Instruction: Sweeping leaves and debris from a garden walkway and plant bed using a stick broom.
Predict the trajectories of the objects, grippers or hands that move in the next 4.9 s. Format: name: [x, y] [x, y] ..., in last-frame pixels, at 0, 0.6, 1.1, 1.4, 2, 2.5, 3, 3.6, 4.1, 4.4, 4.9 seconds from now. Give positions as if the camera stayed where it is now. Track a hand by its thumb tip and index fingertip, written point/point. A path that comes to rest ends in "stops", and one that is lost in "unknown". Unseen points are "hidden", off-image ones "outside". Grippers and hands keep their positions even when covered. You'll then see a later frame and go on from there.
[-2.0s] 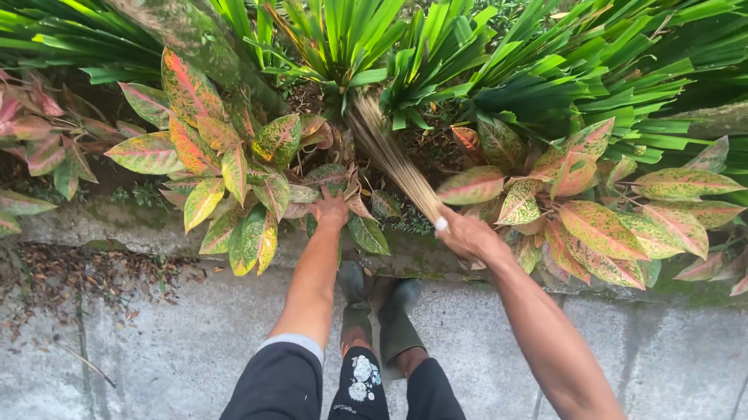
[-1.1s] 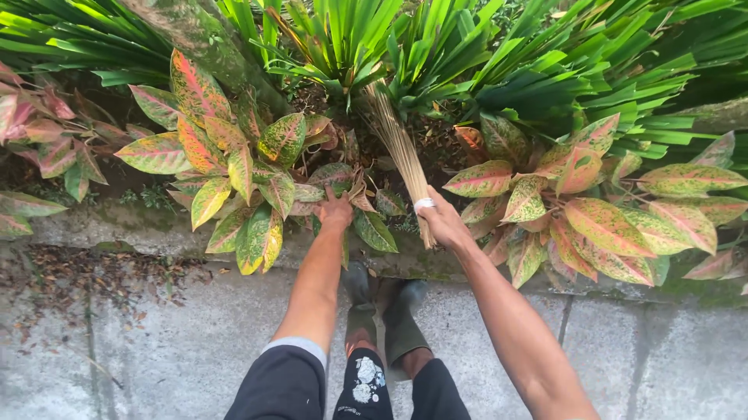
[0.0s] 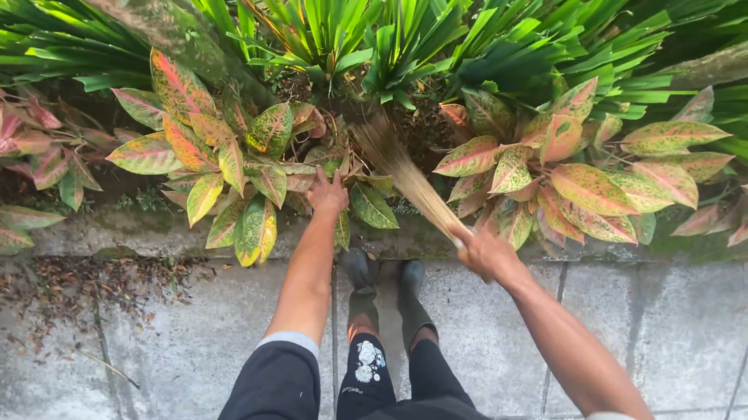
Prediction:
stick broom with white binding: [415, 187] [446, 152] [435, 168] [438, 197] [460, 182] [427, 171] [434, 215] [429, 247] [440, 254] [433, 235] [456, 163]
left hand: [344, 191]/[336, 169] [358, 199]/[355, 167] [366, 216]/[362, 183] [368, 223]/[362, 191] [368, 233]/[359, 202] [361, 246]/[351, 214] [359, 249]/[347, 216] [353, 264]/[340, 233] [359, 264]/[345, 233] [361, 267]/[346, 237] [367, 271]/[349, 242]
right hand: [464, 248]/[453, 226] [455, 196]/[466, 168] [444, 213]/[454, 188] [454, 252]/[462, 220] [459, 223]/[466, 196] [443, 226]/[451, 195] [462, 272]/[462, 237] [460, 298]/[459, 267] [474, 301]/[471, 270] [452, 280]/[457, 251] [465, 208]/[472, 181]

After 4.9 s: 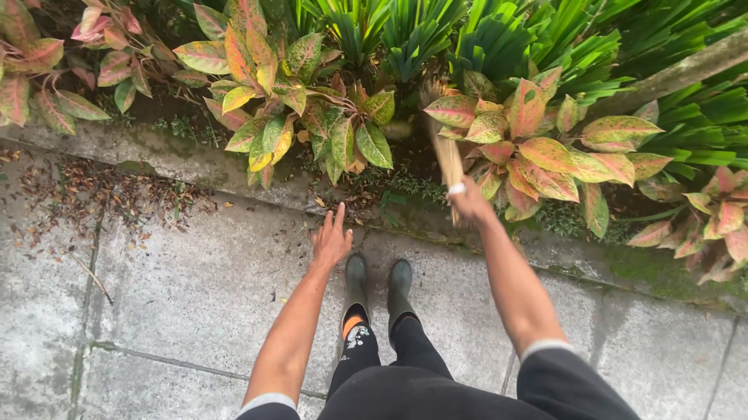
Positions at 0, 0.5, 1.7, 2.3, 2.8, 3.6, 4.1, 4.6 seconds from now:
stick broom with white binding: [448, 155] [432, 168] [408, 220] [422, 235] [385, 228] [378, 205] [368, 188] [364, 187]
left hand: [350, 234]/[341, 203] [348, 232]/[338, 201] [349, 235]/[338, 205] [351, 238]/[341, 207] [341, 240]/[326, 211] [324, 246]/[301, 222] [323, 248]/[298, 224] [319, 248]/[292, 228]
right hand: [448, 195]/[459, 175] [459, 224]/[462, 200] [439, 269]/[440, 244] [427, 282]/[433, 262] [400, 269]/[399, 249] [403, 245]/[404, 218] [396, 221]/[392, 197] [396, 217]/[391, 191]

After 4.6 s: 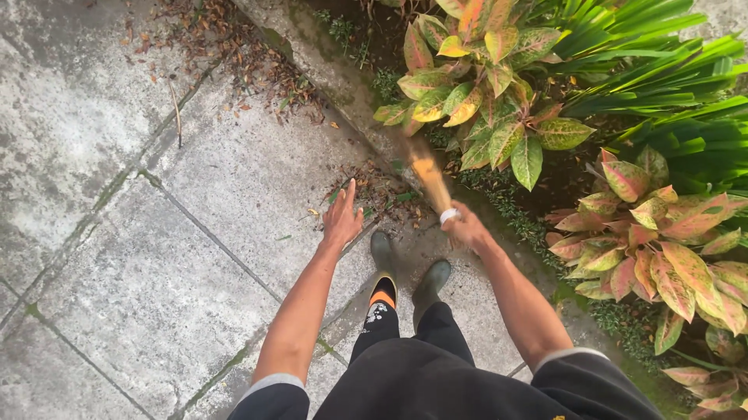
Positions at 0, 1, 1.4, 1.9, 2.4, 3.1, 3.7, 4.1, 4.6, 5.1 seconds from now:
stick broom with white binding: [431, 183] [430, 123] [465, 133] [462, 112] [424, 141] [409, 176] [417, 184] [410, 219] [486, 208] [477, 196]
left hand: [361, 211]/[350, 179] [358, 205]/[345, 173] [353, 192]/[338, 161] [356, 179]/[347, 146] [352, 176]/[347, 141] [348, 174]/[347, 137] [349, 176]/[353, 140] [355, 175]/[362, 141] [388, 177]/[400, 143] [404, 177]/[419, 149]
right hand: [444, 228]/[452, 201] [446, 169]/[449, 149] [470, 178]/[478, 163] [452, 148]/[456, 142] [432, 174]/[430, 167] [415, 212]/[421, 196] [412, 221]/[424, 205] [432, 267]/[435, 246] [492, 253]/[500, 239] [484, 268]/[497, 240]

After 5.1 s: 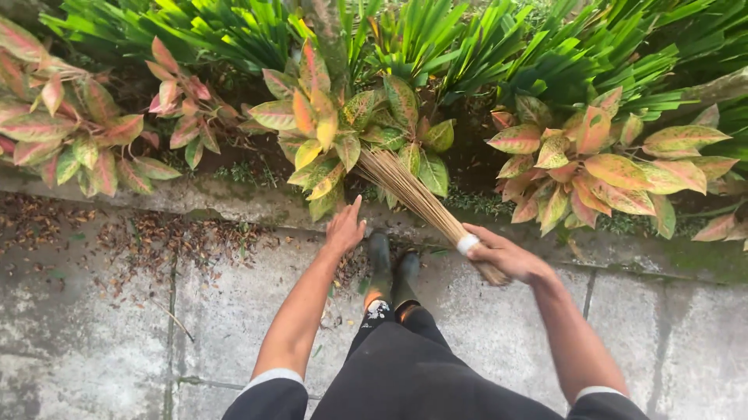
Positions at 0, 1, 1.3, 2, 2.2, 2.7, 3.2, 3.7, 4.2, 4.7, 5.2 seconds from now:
stick broom with white binding: [423, 203] [430, 230] [473, 202] [538, 244] [495, 221] [455, 210] [442, 265] [433, 243] [469, 237] [468, 238] [448, 270]
left hand: [364, 224]/[358, 195] [363, 204]/[360, 181] [363, 197]/[360, 175] [386, 219]/[388, 197] [392, 223]/[394, 200] [386, 236]/[389, 210] [376, 241]/[379, 215] [376, 248]/[378, 221] [376, 253]/[377, 225] [378, 257]/[378, 230] [351, 281]/[344, 254]
right hand: [470, 254]/[464, 223] [484, 290]/[475, 256] [548, 291]/[537, 247] [592, 318]/[586, 280] [519, 280]/[526, 253] [467, 259]/[476, 236] [453, 302]/[462, 284] [427, 283]/[447, 267] [464, 271]/[475, 258] [457, 272]/[460, 264] [431, 308]/[441, 290]

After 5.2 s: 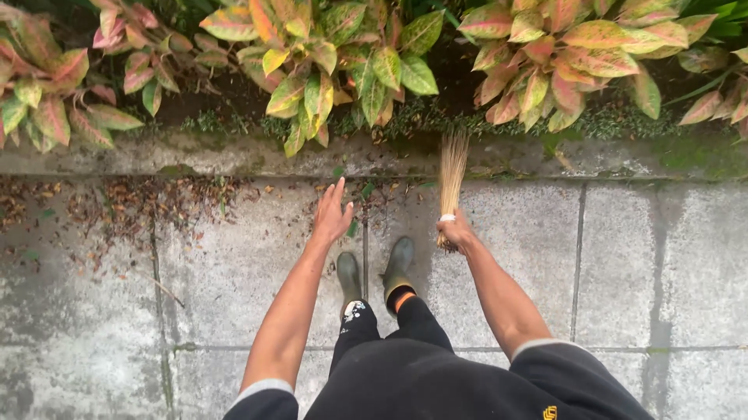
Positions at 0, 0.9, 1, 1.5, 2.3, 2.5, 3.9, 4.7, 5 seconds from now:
stick broom with white binding: [451, 187] [394, 176] [393, 160] [399, 162] [358, 148] [364, 139] [464, 216] [577, 153] [612, 135]
left hand: [351, 205]/[340, 177] [327, 227]/[311, 200] [325, 228]/[309, 199] [325, 224]/[309, 196] [322, 230]/[301, 205] [320, 229]/[299, 203] [387, 188]/[387, 153] [472, 117]/[484, 81] [503, 92]/[516, 56]
right hand: [437, 227]/[447, 210] [410, 216]/[416, 191] [401, 198]/[411, 173] [417, 201]/[421, 173] [387, 173]/[385, 158] [395, 164]/[391, 143] [480, 263]/[483, 249] [561, 209]/[567, 196] [596, 175]/[610, 165]

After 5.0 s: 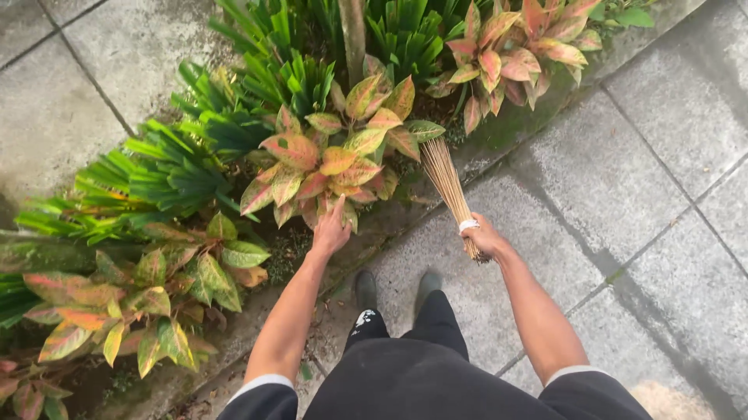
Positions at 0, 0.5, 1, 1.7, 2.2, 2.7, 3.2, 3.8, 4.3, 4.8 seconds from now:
stick broom with white binding: [452, 194] [468, 97] [470, 81] [482, 90] [479, 82] [466, 50] [449, 35] [411, 47] [409, 61] [435, 58]
left hand: [351, 223]/[341, 194] [391, 173]/[376, 149] [429, 145]/[411, 121] [454, 130]/[432, 109] [463, 126]/[438, 111] [467, 124]/[440, 112] [448, 111]/[422, 100] [440, 98]/[413, 90] [438, 107]/[413, 102] [423, 99]/[406, 88]
right hand: [462, 232]/[470, 211] [474, 125]/[481, 104] [477, 95]/[479, 88] [505, 107]/[499, 98] [515, 91]/[500, 84] [495, 56]/[483, 56] [490, 44]/[479, 51] [440, 55]/[427, 49] [444, 64]/[433, 63] [476, 59]/[466, 50]

